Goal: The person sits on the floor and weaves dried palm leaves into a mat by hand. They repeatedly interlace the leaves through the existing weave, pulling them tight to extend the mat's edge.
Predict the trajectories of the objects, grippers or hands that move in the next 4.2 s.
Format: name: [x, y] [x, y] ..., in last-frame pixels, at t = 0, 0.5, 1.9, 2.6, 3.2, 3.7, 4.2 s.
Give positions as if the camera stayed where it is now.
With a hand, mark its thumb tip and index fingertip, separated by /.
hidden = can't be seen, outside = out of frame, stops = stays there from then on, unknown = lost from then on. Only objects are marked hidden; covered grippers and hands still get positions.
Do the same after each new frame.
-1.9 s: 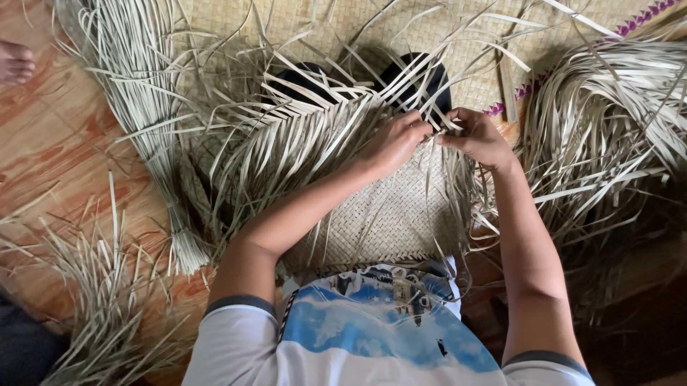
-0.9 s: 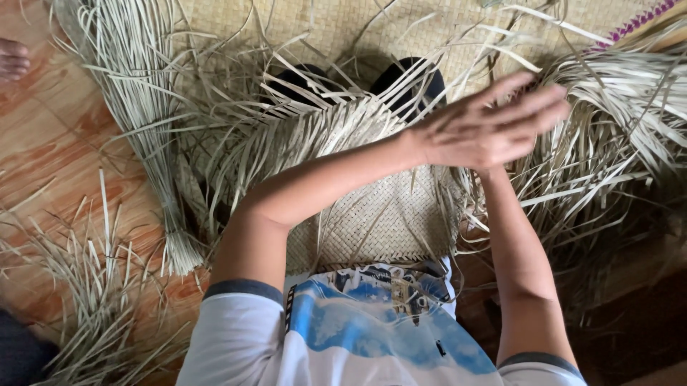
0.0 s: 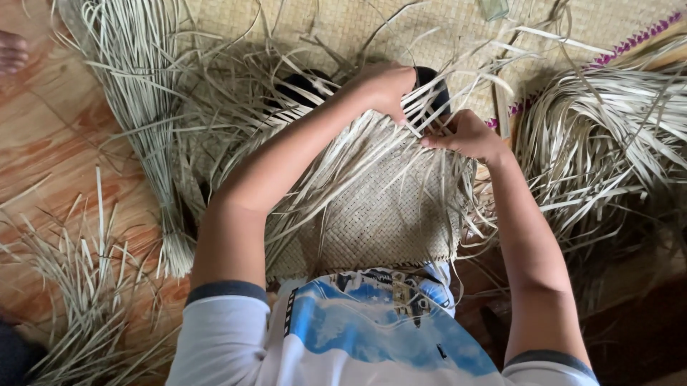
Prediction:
partly woven palm-leaf mat: [349, 193] [350, 197] [346, 199] [347, 198] [338, 183] [340, 183] [344, 185]
left hand: [395, 124]/[391, 104] [405, 137]/[412, 102] [418, 145]/[420, 123] [422, 154]/[424, 130] [421, 126]/[434, 97] [409, 119]/[416, 110] [404, 126]/[419, 89]
right hand: [420, 146]/[456, 142] [425, 150]/[427, 143] [436, 145]/[446, 150] [407, 169]/[409, 169] outside/[467, 373] [418, 134]/[414, 126] [415, 133]/[416, 127]

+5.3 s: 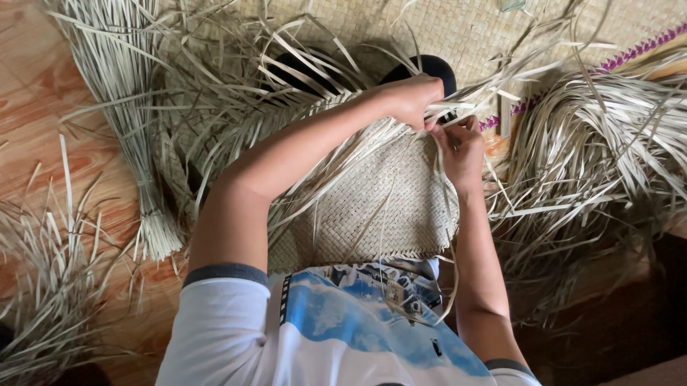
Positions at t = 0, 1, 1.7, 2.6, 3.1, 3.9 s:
partly woven palm-leaf mat: [346, 188] [342, 190] [339, 188] [335, 190] [332, 191] [329, 188]
left hand: [419, 133]/[422, 128] [416, 130]/[414, 110] [407, 123]/[408, 103] [401, 116]/[408, 106] [399, 113]/[395, 87] [388, 110]/[376, 92]
right hand: [431, 127]/[436, 134] [418, 127]/[418, 131] [420, 118]/[419, 128] [416, 111]/[414, 111] [403, 123]/[405, 105] [447, 111]/[427, 105]

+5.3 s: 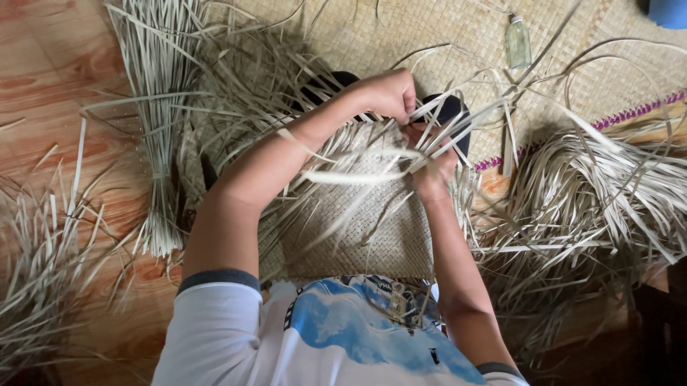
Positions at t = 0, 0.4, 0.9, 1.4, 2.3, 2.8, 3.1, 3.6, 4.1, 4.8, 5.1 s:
left hand: [405, 123]/[407, 121] [404, 125]/[408, 123] [412, 121]/[413, 125] [403, 118]/[404, 128] [406, 114]/[406, 113] [406, 139]/[409, 139] [427, 118]/[428, 107] [408, 130]/[410, 125] [395, 143]/[384, 141] [397, 106]/[395, 107] [383, 58]/[395, 61]
right hand: [442, 131]/[423, 125] [423, 128]/[424, 128] [430, 127]/[434, 114] [410, 129]/[408, 129] [396, 137]/[413, 115] [403, 141]/[411, 127] [408, 134]/[420, 120] [406, 138]/[417, 126] [402, 134]/[407, 120] [414, 127]/[411, 123] [419, 129]/[411, 119]

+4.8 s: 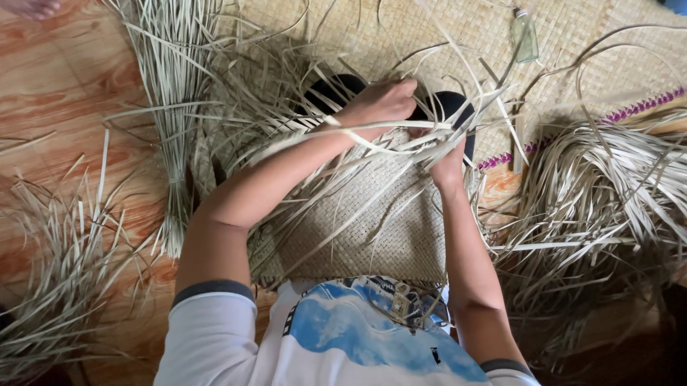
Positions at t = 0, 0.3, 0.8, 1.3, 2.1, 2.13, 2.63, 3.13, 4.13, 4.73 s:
left hand: [400, 111]/[398, 112] [382, 66]/[394, 68] [396, 129]/[400, 129] [398, 128]/[391, 118] [411, 86]/[410, 86] [411, 86]/[408, 83] [428, 105]/[427, 78] [409, 136]/[400, 139] [442, 153]/[436, 120] [389, 203]/[383, 202]
right hand: [417, 132]/[414, 127] [422, 134]/[413, 123] [408, 133]/[407, 126] [405, 135]/[406, 126] [399, 142]/[407, 128] [399, 141]/[406, 127] [398, 138]/[402, 128] [396, 135]/[399, 126] [410, 138]/[411, 126] [436, 110]/[427, 115]

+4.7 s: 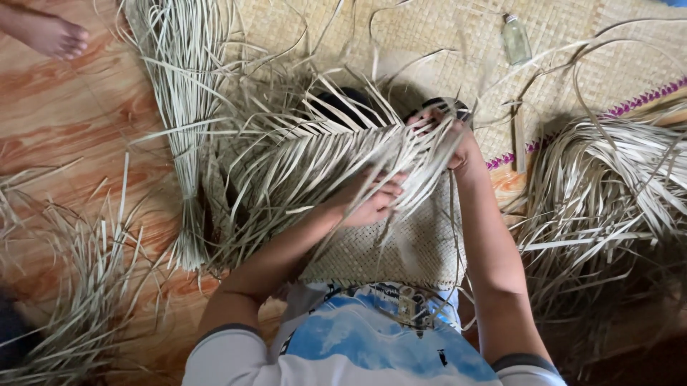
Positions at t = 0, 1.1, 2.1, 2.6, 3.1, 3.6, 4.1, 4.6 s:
partly woven palm-leaf mat: [348, 204] [362, 200] [355, 196] stops
left hand: [392, 204]/[386, 204] [50, 291]/[54, 331] [440, 171]/[429, 176] [425, 166]/[432, 166] [425, 169]/[438, 169] [429, 170]/[428, 179] [428, 170]/[428, 183] [446, 172]/[446, 164]
right hand: [431, 112]/[422, 117] [492, 80]/[465, 97] [441, 169]/[445, 146] [445, 164]/[449, 142] [450, 147]/[458, 133] [450, 172]/[453, 157] [446, 169]/[451, 149] [442, 168]/[448, 150]

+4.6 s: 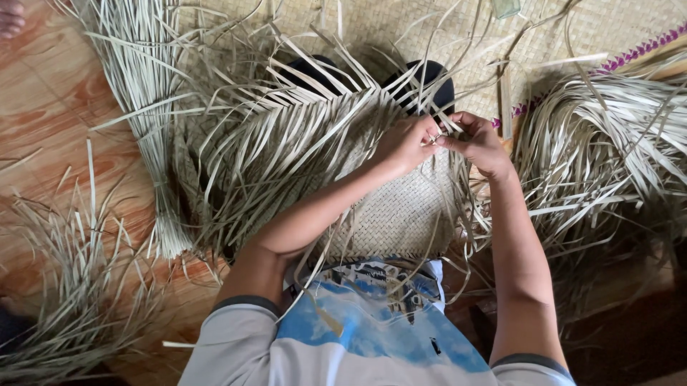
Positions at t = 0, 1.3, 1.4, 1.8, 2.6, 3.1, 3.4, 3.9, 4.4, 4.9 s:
left hand: [437, 148]/[436, 139] [449, 149]/[445, 142] [446, 153]/[443, 142] [446, 150]/[446, 142] [450, 136]/[444, 141] [447, 154]/[454, 161] [314, 34]/[310, 31] [425, 121]/[422, 111] [391, 124]/[402, 120] [391, 123]/[400, 125]
right hand: [432, 145]/[438, 125] [442, 144]/[447, 123] [439, 144]/[443, 122] [437, 149]/[443, 128] [441, 141]/[444, 124] [446, 132]/[452, 129] [437, 127]/[456, 134] [407, 122]/[426, 135] [401, 118]/[409, 121] [413, 126]/[422, 129]

